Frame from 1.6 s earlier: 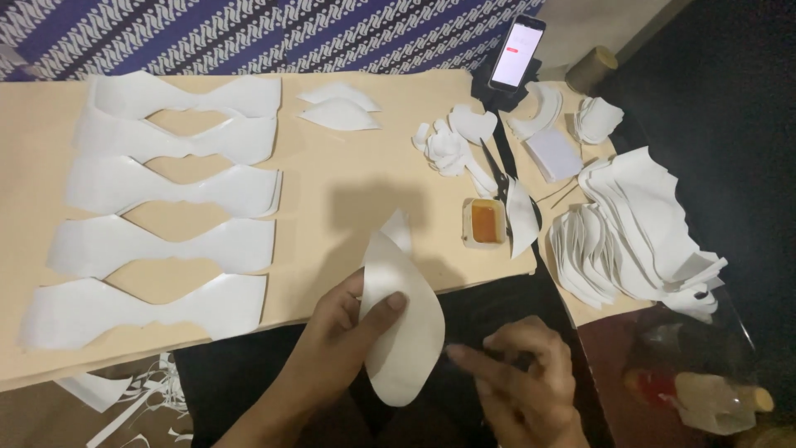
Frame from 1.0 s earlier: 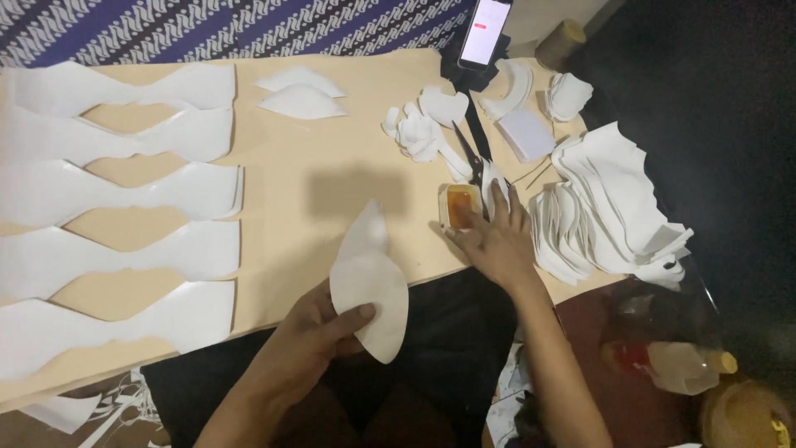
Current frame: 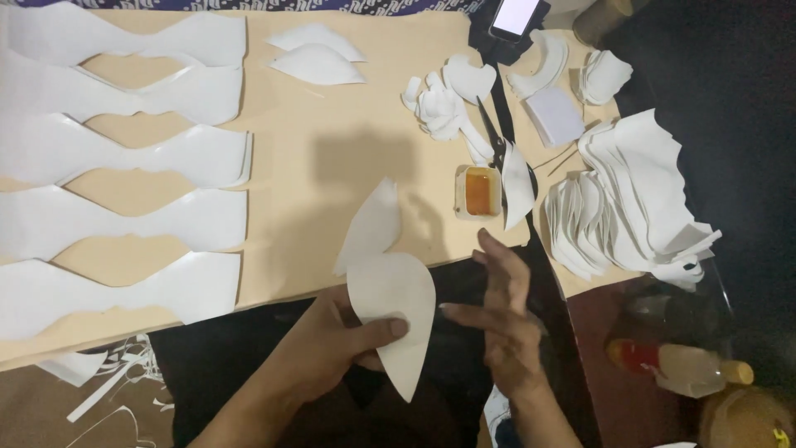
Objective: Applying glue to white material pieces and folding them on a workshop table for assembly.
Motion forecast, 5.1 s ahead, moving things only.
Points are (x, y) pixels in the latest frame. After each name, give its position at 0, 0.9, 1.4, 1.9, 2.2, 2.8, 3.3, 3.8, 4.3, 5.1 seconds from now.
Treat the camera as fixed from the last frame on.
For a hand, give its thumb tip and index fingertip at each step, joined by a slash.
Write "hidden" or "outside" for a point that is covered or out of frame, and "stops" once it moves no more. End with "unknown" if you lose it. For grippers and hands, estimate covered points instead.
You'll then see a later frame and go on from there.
white leaf-shaped piece: (394, 317) (391, 310) (376, 285) (361, 261) (362, 252) (325, 197) (314, 110) (323, 91) stops
white leaf-shaped piece: (372, 224) (372, 224) (372, 224) (372, 224) (372, 224) (372, 224) (372, 224) (372, 224) (372, 224) (406, 220)
left hand: (406, 325)/(412, 298) (403, 311)/(411, 284) (391, 287)/(392, 263) (381, 269)/(376, 249) (382, 262)/(376, 243) (341, 209)/(332, 184) (322, 123)/(300, 108) (324, 101)/(303, 97) (320, 108)/(321, 125) (392, 218)/(375, 198)
right hand: (494, 342)/(449, 313) (458, 355)/(424, 307) (442, 343)/(415, 318) (456, 325)/(431, 319) (442, 328)/(423, 334) (438, 322)/(426, 329) (477, 312)/(479, 289) (484, 317)/(503, 279) (494, 282)/(500, 251) (470, 217)/(476, 212)

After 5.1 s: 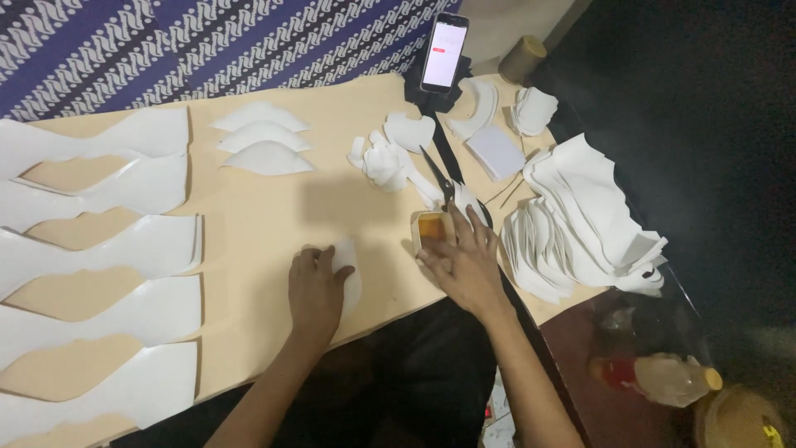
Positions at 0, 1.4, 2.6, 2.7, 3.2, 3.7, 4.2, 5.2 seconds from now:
white leaf-shaped piece: (345, 276) hidden hidden hidden outside outside outside (251, 350)
left hand: (349, 267)/(329, 251) (370, 397)/(384, 389) (348, 365)/(363, 365) (344, 361)/(358, 363) (360, 384)/(368, 392) (351, 370)/(359, 382) (312, 332)/(320, 348) (286, 341)/(295, 324)
right hand: (419, 257)/(427, 250) (426, 387)/(399, 366) outside/(379, 419) outside/(384, 424) outside/(370, 393) outside/(384, 412) outside/(397, 389) (423, 249)/(435, 236)

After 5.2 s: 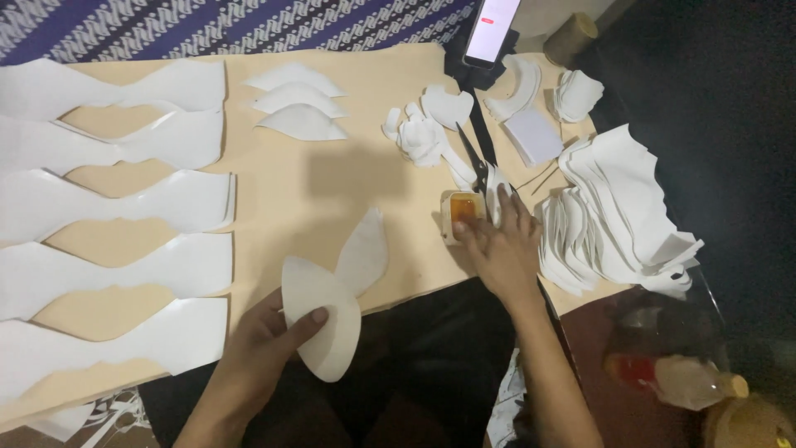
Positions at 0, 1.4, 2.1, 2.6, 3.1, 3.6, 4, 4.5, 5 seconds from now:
white leaf-shaped piece: (322, 317) (378, 386) (368, 337) (384, 345) (364, 319) (359, 306) (353, 308) (366, 314) (358, 292)
left hand: (322, 310)/(328, 294) (384, 370)/(386, 322) (363, 317)/(342, 281) (403, 361)/(408, 331) (382, 331)/(381, 304) (378, 323)/(374, 293) (376, 319)/(369, 291) (387, 327)/(383, 295) (378, 310)/(372, 286)
right hand: (459, 231)/(469, 219) (437, 373)/(405, 364) (441, 413)/(407, 362) (436, 394)/(417, 318) (432, 395)/(399, 371) (464, 387)/(422, 381) (431, 374)/(422, 384) (453, 344)/(418, 335) (443, 365)/(404, 363)

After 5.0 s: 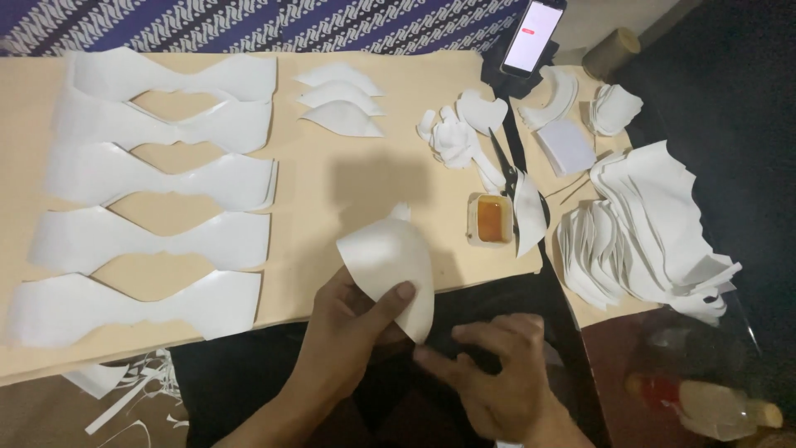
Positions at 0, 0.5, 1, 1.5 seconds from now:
white leaf-shaped piece: (392, 268) (336, 187) (341, 138) (339, 144)
left hand: (409, 286)/(404, 267) (329, 192)/(329, 188) (351, 152)/(319, 146) (482, 257)/(472, 187)
right hand: (467, 346)/(430, 340) (483, 330)/(466, 312) (493, 311)/(509, 292) (518, 251)/(519, 222)

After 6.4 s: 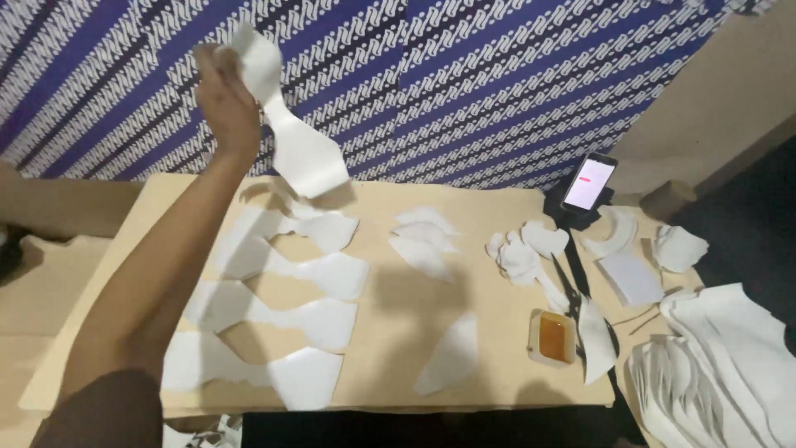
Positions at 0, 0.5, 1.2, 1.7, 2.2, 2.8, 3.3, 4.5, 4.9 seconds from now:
long white bow-shaped piece: (277, 115) (267, 108) (337, 198) (465, 402) (475, 424) outside outside outside outside
left hand: (264, 81)/(273, 87) (229, 80)/(223, 76) (338, 99)/(328, 106) (447, 277)/(447, 301) (470, 407)/(488, 401) outside outside outside outside

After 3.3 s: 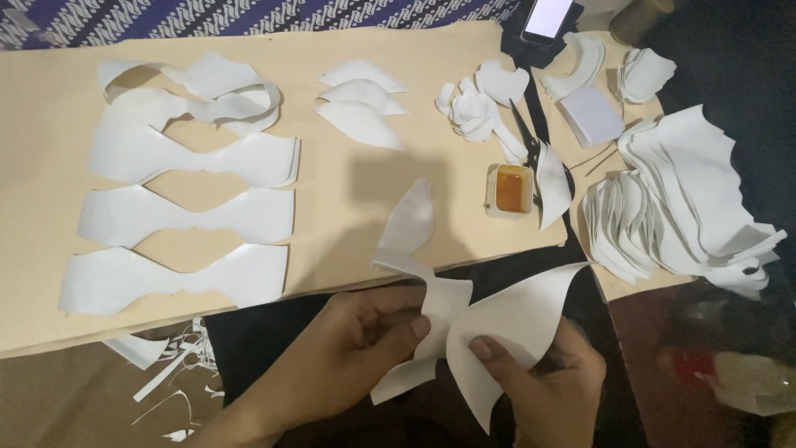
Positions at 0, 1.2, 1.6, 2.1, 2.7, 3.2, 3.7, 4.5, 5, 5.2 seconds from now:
white leaf-shaped piece: (510, 333) (515, 378) (502, 363) (491, 361) (460, 360) (452, 352) (446, 352) (449, 342) (453, 313) (453, 311)
long white bow-shaped piece: (438, 317) (440, 321) (439, 334) (439, 337) (437, 337) (433, 331) (431, 327) (432, 251) (408, 235) (410, 239)
left hand: (431, 318)/(416, 348) (432, 351)/(452, 322) (434, 354)/(380, 356) (433, 363)/(394, 355) (437, 373)/(430, 347) (448, 354)/(444, 339) (447, 349)/(444, 330) (422, 285)/(428, 304) (415, 264)/(400, 298) (410, 265)/(368, 294)
right hand: (475, 341)/(500, 315) (471, 357)/(479, 343) (464, 359)/(470, 347) (465, 358)/(466, 354) (460, 355)/(465, 343) (467, 356)/(483, 348) (453, 344)/(476, 309) (533, 215)/(519, 179) (424, 267)/(438, 220) (431, 263)/(448, 209)

